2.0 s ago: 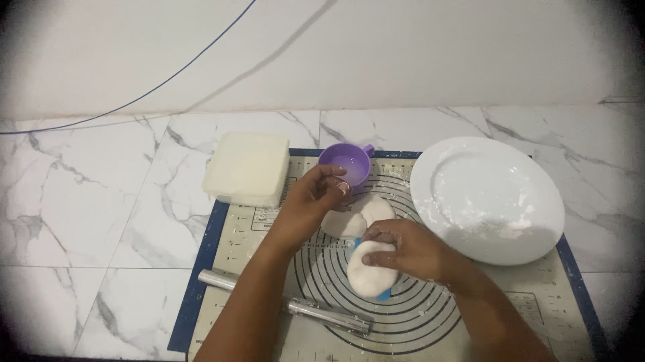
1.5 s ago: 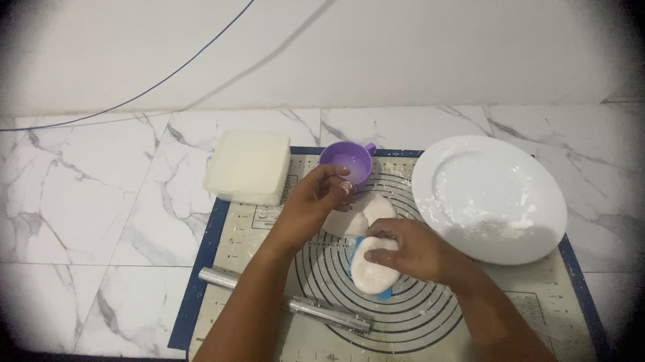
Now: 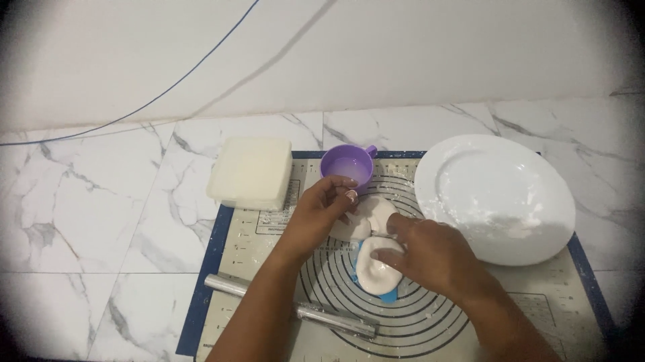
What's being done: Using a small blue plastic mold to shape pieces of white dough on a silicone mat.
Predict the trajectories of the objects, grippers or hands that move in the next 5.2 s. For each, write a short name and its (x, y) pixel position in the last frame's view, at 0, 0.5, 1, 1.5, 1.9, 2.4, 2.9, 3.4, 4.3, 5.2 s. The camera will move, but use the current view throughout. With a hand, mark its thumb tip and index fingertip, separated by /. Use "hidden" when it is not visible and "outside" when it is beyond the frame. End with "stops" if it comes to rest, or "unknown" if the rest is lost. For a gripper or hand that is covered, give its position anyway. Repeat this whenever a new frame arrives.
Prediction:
blue plastic dumpling mold: (384, 293) (384, 293) (382, 298) (380, 302) (370, 295) (387, 245) (385, 237) (381, 230) (378, 215) (379, 212)
white dough round: (379, 265) (376, 265) (368, 273) (364, 277) (360, 283) (380, 229) (381, 223) (376, 214) (378, 205) (381, 207)
left hand: (353, 195)/(355, 185) (351, 197)/(355, 188) (352, 196)/(354, 188) (353, 197)/(354, 188) (350, 195)/(352, 187) (363, 211)/(367, 204) (360, 212)/(361, 201) (355, 205)/(357, 196) (351, 217)/(354, 190) (366, 223)/(368, 188)
right hand: (384, 254)/(391, 235) (389, 265)/(386, 235) (379, 269)/(375, 238) (371, 272)/(368, 240) (366, 280)/(356, 245) (383, 222)/(391, 194) (377, 223)/(389, 186) (388, 216)/(394, 179) (390, 205)/(395, 188) (387, 207)/(392, 190)

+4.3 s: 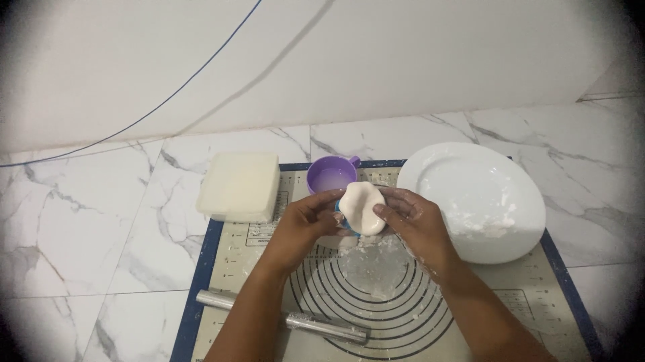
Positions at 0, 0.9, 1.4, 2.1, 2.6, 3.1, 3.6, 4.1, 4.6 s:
blue plastic dumpling mold: (355, 215) (352, 213) (355, 213) (364, 208) (357, 220) (358, 222) (353, 219) (341, 208) (335, 204)
white dough round: (363, 208) (365, 210) (365, 212) (374, 198) (360, 214) (354, 219) (345, 214) (343, 202) (338, 202)
left hand: (337, 220)/(339, 194) (351, 225)/(352, 192) (354, 229)/(344, 198) (352, 219)/(340, 192) (358, 235)/(353, 207) (360, 239)/(352, 207) (357, 232)/(347, 203) (343, 219)/(343, 200) (334, 214)/(335, 185)
right hand: (373, 208)/(379, 191) (370, 209)/(376, 193) (371, 209)/(372, 196) (367, 215)/(372, 189) (368, 231)/(363, 194) (370, 218)/(366, 200) (383, 208)/(373, 190) (378, 211)/(367, 199) (354, 234)/(364, 204)

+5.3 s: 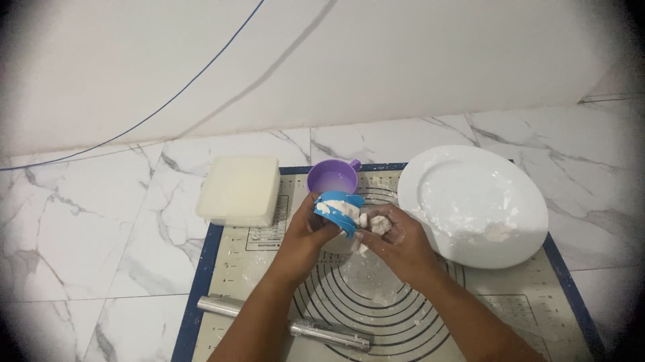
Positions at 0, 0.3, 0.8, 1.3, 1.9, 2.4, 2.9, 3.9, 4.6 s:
blue plastic dumpling mold: (339, 211) (339, 212) (344, 214) (332, 215) (345, 237) (345, 243) (345, 244) (344, 242) (346, 238)
white dough round: (341, 209) (341, 210) (345, 212) (334, 214) (354, 235) (359, 240) (360, 241) (359, 240) (359, 235)
large white dough trimming: (377, 226) (375, 231) (375, 234) (369, 253) (369, 292) stops
left hand: (343, 226)/(340, 202) (346, 227)/(342, 204) (345, 231)/(345, 201) (328, 214)/(337, 194) (341, 240)/(357, 230) (339, 247)/(363, 230) (340, 247)/(361, 231) (342, 247)/(360, 229) (345, 246)/(359, 226)
right hand: (360, 235)/(364, 218) (361, 233)/(359, 222) (365, 237)/(365, 226) (376, 253)/(355, 248) (365, 242)/(365, 208) (356, 265)/(355, 217) (354, 262)/(356, 222) (350, 255)/(353, 221) (353, 253)/(357, 220)

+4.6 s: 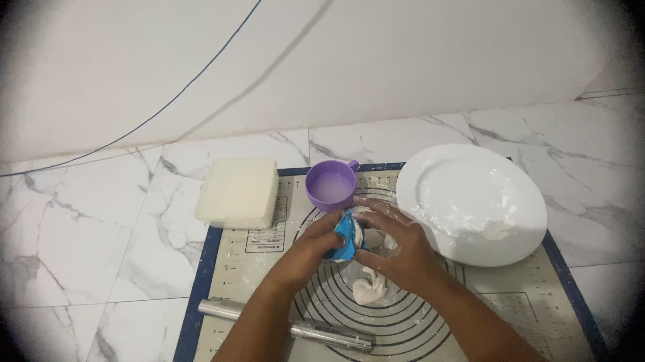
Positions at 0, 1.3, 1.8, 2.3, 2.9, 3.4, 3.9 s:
blue plastic dumpling mold: (344, 237) (339, 223) (342, 219) (331, 216) (336, 220) (355, 207) (359, 207)
white dough round: (357, 234) (344, 213) (347, 212) (337, 214) (340, 220) (356, 207) (361, 207)
left hand: (343, 245)/(357, 226) (337, 226)/(346, 213) (335, 224)/(344, 207) (322, 215)/(332, 205) (328, 213)/(337, 210) (350, 226)/(344, 221) (330, 211)/(339, 211)
right hand: (351, 253)/(354, 219) (351, 246)/(353, 226) (355, 246)/(357, 231) (347, 255)/(347, 244) (364, 232)/(361, 217) (365, 228)/(370, 214) (380, 209)/(377, 200)

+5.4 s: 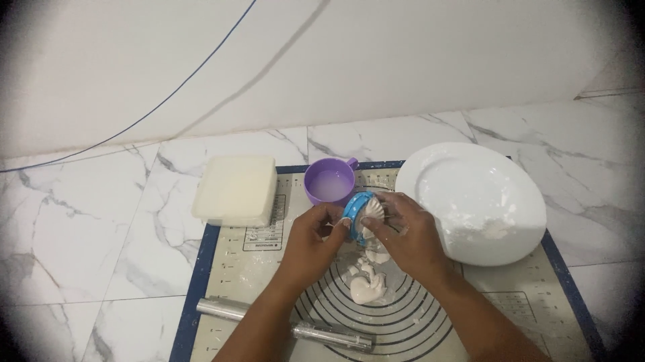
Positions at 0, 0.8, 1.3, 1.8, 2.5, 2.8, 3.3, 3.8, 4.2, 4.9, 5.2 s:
blue plastic dumpling mold: (358, 214) (365, 216) (367, 218) (367, 217) (363, 211) (341, 196) (330, 191) (346, 200) (347, 207) (337, 212) (341, 208)
white dough round: (371, 214) (377, 220) (379, 221) (376, 219) (372, 216) (348, 197) (337, 192) (351, 202) (353, 208) (343, 213) (349, 210)
small white dough piece: hidden hidden hidden hidden (390, 209) (388, 204) (375, 271) stops
clear plastic knife: hidden hidden hidden hidden hidden hidden hidden hidden (443, 298) (373, 209) (372, 204)
left hand: (346, 224)/(349, 222) (355, 234)/(355, 225) (356, 236)/(357, 225) (359, 236)/(358, 226) (353, 231)/(352, 219) (328, 208)/(333, 205) (305, 202)/(316, 198) (315, 209)/(330, 200) (313, 209)/(335, 198) (305, 203)/(331, 200) (322, 209)/(331, 209)
right hand: (366, 219)/(374, 195) (375, 222)/(378, 202) (377, 223)/(379, 202) (382, 218)/(380, 202) (385, 213)/(379, 194) (392, 197)/(388, 179) (416, 257)/(410, 242) (466, 313)/(464, 311) (457, 303)/(455, 307) (387, 227)/(384, 211) (382, 221)/(377, 200)

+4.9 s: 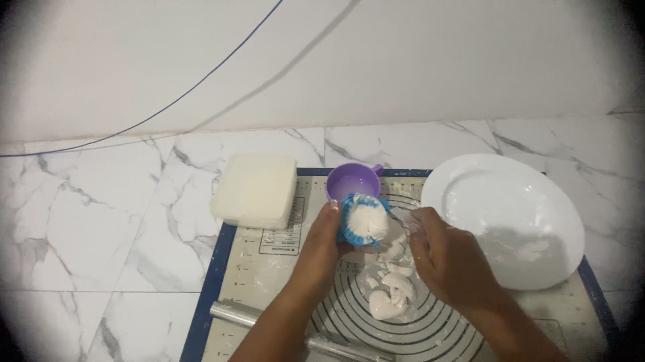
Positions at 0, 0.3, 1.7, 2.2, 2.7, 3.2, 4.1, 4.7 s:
blue plastic dumpling mold: (365, 219) (369, 215) (366, 212) (360, 208) (372, 215) (377, 220) (377, 219) (377, 213)
white dough round: (368, 220) (375, 217) (371, 214) (365, 209) (377, 215) (380, 222) (395, 279) (395, 279)
clear plastic knife: (401, 218) (401, 213) (401, 211) (395, 214) (394, 225) (394, 232) (389, 227) (390, 227)
left hand: (333, 208)/(358, 206) (349, 215)/(358, 216) (344, 212)/(356, 215) (338, 210)/(349, 209) (354, 218)/(362, 220) (361, 223)/(370, 214) (361, 224)/(370, 215) (369, 227)/(373, 225)
right hand: (415, 238)/(413, 221) (410, 231)/(406, 209) (415, 229)/(410, 208) (405, 228)/(398, 212) (399, 231)/(395, 229) (397, 238)/(388, 236) (398, 237)/(397, 231) (401, 237)/(395, 240)

